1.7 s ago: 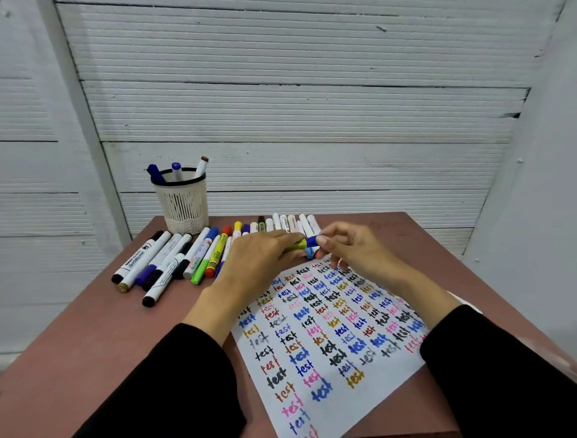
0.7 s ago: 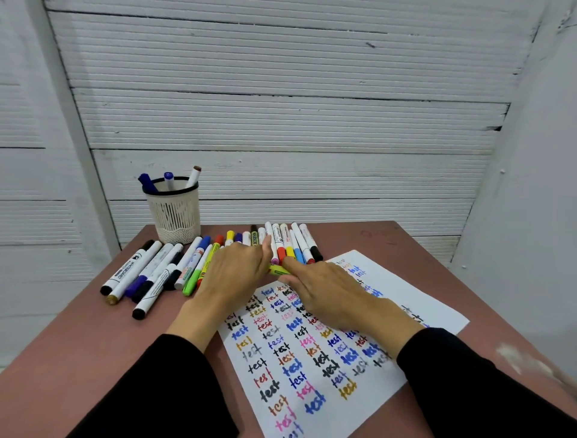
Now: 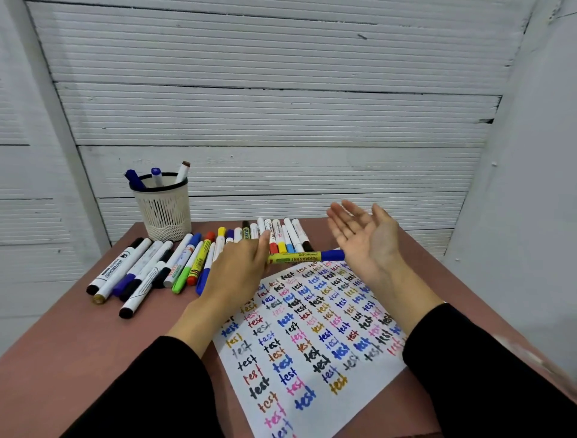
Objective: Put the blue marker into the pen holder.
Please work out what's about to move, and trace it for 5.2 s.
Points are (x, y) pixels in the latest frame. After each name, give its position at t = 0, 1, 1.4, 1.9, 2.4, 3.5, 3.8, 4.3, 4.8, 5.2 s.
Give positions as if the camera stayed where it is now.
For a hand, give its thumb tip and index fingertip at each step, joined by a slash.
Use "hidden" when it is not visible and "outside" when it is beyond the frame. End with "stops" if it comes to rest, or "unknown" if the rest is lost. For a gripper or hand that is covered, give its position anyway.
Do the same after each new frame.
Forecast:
yellow marker with blue ends: (305, 256) (306, 225) (320, 222) (349, 208) (396, 224) (381, 233) (380, 233) (381, 232) (385, 230) (362, 226)
blue marker cap: (333, 256) (337, 204) (310, 208) (270, 247) (293, 269) (292, 267) (292, 267) (293, 268) (293, 270) (288, 252)
left hand: (268, 228)/(259, 270) (292, 242)/(284, 238) (277, 223)/(281, 214) (264, 220)/(271, 250) (297, 254)/(292, 268) (292, 259)/(294, 263) (292, 259)/(293, 263) (292, 259)/(294, 265) (293, 262)/(294, 265) (288, 257)/(290, 244)
right hand: (370, 205)/(340, 202) (319, 215)/(312, 215) (317, 220)/(313, 224) (344, 205)/(349, 206) (363, 218)/(363, 233) (354, 254)/(368, 257) (352, 254)/(369, 257) (355, 251)/(369, 253) (355, 241)/(369, 249) (343, 211)/(321, 230)

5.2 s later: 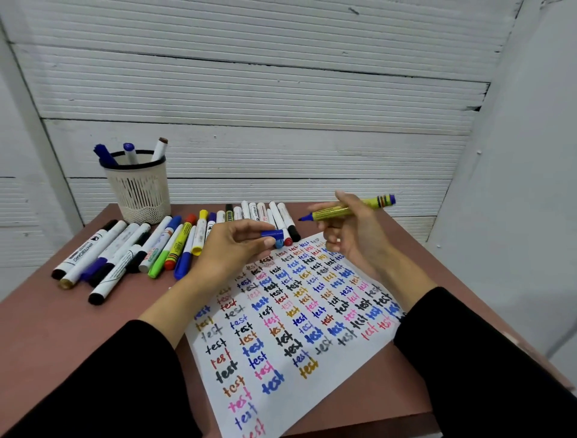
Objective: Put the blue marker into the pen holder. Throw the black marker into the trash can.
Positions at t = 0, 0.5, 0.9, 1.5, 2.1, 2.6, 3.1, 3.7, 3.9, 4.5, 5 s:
yellow marker with blue ends: (349, 209) (327, 215) (315, 220) (281, 220) (279, 222) (139, 155) (123, 148) (115, 158) stops
blue marker cap: (272, 235) (270, 227) (273, 232) (256, 221) (246, 211) (105, 129) (109, 125) (114, 157) stops
white marker with black ends: (288, 221) (288, 221) (288, 221) (288, 221) (288, 221) (288, 221) (288, 221) (291, 199) (292, 206) (248, 184) (250, 213)
black marker cap: (294, 233) (294, 233) (294, 233) (294, 233) (294, 233) (294, 233) (294, 233) (296, 221) (296, 217) (298, 205) (274, 215)
left hand: (272, 240)/(274, 227) (270, 232)/(270, 221) (274, 236)/(282, 231) (249, 212)/(254, 226) (241, 202)/(252, 210) (120, 133)/(114, 116) (112, 121)/(114, 114) (227, 214)/(223, 208) (240, 233)/(228, 218) (263, 211)/(267, 189) (269, 229)/(265, 218)
right hand: (330, 193)/(307, 212) (313, 212)/(322, 221) (308, 218)/(299, 220) (300, 225)/(295, 210) (284, 226)/(280, 227) (252, 231)/(249, 213) (247, 234)/(238, 217) (294, 223)/(280, 218) (292, 224)/(290, 216) (299, 198)/(293, 206) (280, 204)/(276, 224)

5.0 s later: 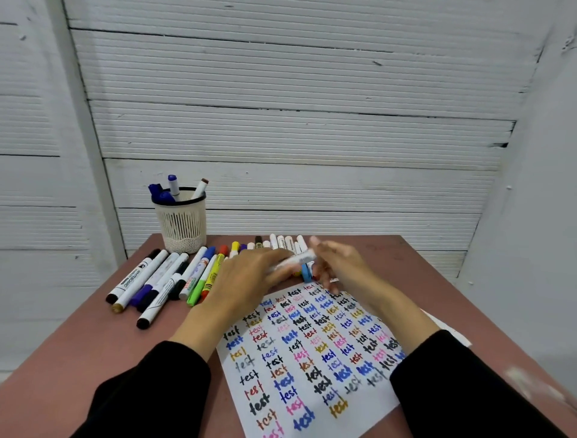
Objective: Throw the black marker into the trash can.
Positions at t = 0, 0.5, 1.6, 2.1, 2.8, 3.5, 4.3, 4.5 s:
white marker with black ends: (296, 260) (301, 258) (394, 241) (402, 269) (406, 267) (406, 266) (416, 264) (424, 261)
black marker cap: (304, 249) (281, 258) (299, 256) (299, 267) stops
left hand: (299, 265)/(295, 253) (274, 242)/(267, 263) (305, 258)/(299, 266) (305, 266)/(302, 277) (304, 266)/(300, 277) (305, 268)/(301, 277) (307, 267)/(303, 273) (307, 267)/(302, 263)
right hand: (310, 241)/(305, 259) (301, 250)/(300, 247) (367, 244)/(361, 230) (356, 267)/(363, 276) (363, 270)/(374, 278) (368, 265)/(379, 270) (374, 259)/(386, 266) (382, 234)/(395, 259)

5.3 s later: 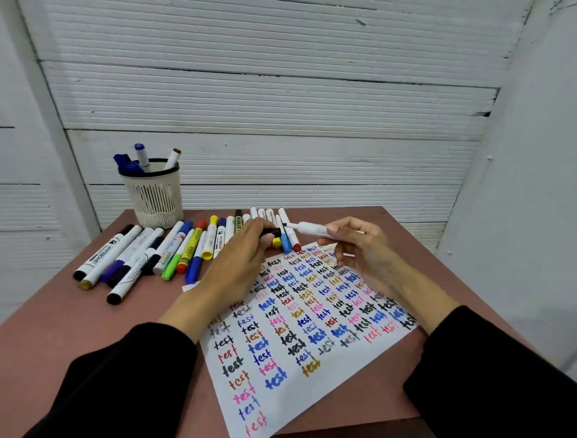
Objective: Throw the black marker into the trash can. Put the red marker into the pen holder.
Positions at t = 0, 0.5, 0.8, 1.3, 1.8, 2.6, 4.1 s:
white marker with black ends: (316, 230) (301, 231) (257, 219) (260, 231) (358, 217) (542, 407) hidden
black marker cap: (271, 233) (273, 233) (235, 222) (237, 231) (320, 222) hidden hidden
left hand: (272, 231)/(278, 232) (271, 220)/(267, 247) (225, 197)/(223, 240) (231, 202)/(222, 244) (320, 221)/(328, 217) (498, 295)/(482, 296) (297, 224)/(301, 229)
right hand: (328, 230)/(324, 230) (308, 235)/(306, 223) (279, 217)/(271, 204) (269, 231)/(265, 222) (384, 203)/(377, 214) (527, 402)/(533, 415) (389, 236)/(379, 240)

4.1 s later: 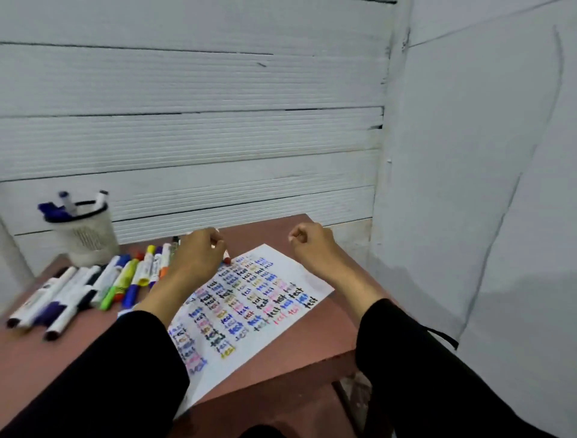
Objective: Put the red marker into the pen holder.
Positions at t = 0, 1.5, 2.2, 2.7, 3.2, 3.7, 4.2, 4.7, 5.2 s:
white marker with red ends: (226, 258) (245, 218) (194, 255) (169, 268) (269, 231) (308, 225) (306, 233) (298, 239) (296, 236)
white marker cap with red end: hidden (227, 213) (165, 262) (167, 252) (169, 242) (226, 249) (229, 250) (220, 251) (219, 251)
left hand: (220, 241)/(225, 244) (163, 261)/(157, 253) (157, 253)/(159, 274) (146, 246)/(150, 283) (172, 241)/(172, 258) (228, 251)/(231, 259) (231, 251)/(232, 263) (220, 251)/(223, 265) (219, 252)/(223, 265)
right hand: (294, 239)/(287, 243) (260, 219)/(261, 227) (209, 235)/(217, 243) (161, 273)/(168, 269) (250, 209)/(246, 205) (275, 219)/(276, 233) (271, 244)/(269, 246) (256, 248)/(265, 256) (260, 253)/(275, 264)

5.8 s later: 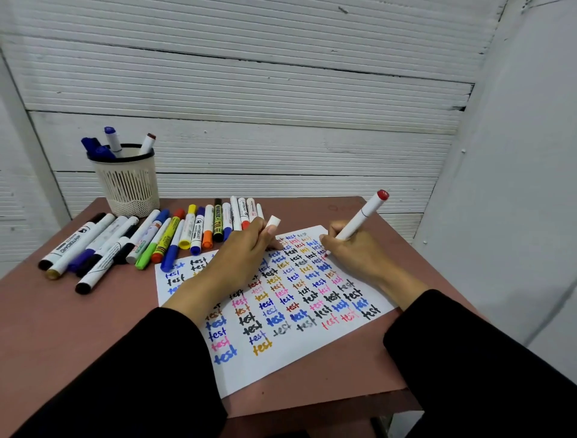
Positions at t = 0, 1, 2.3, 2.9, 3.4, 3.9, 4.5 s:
white marker with red ends: (357, 221) (359, 216) (355, 218) (337, 218) (299, 194) (290, 194) (255, 188)
white marker cap with red end: (272, 223) (272, 223) (286, 233) (282, 232) (262, 207) (252, 205) (211, 190)
left hand: (275, 225)/(273, 239) (275, 224)/(273, 240) (291, 239)/(283, 236) (290, 239)/(275, 236) (265, 207)/(265, 205) (253, 203)/(257, 200) (212, 184)/(220, 193)
right hand: (322, 237)/(335, 248) (329, 236)/(343, 242) (332, 199)/(326, 210) (308, 200)/(326, 225) (284, 178)/(283, 196) (289, 175)/(283, 190) (286, 186)/(283, 180)

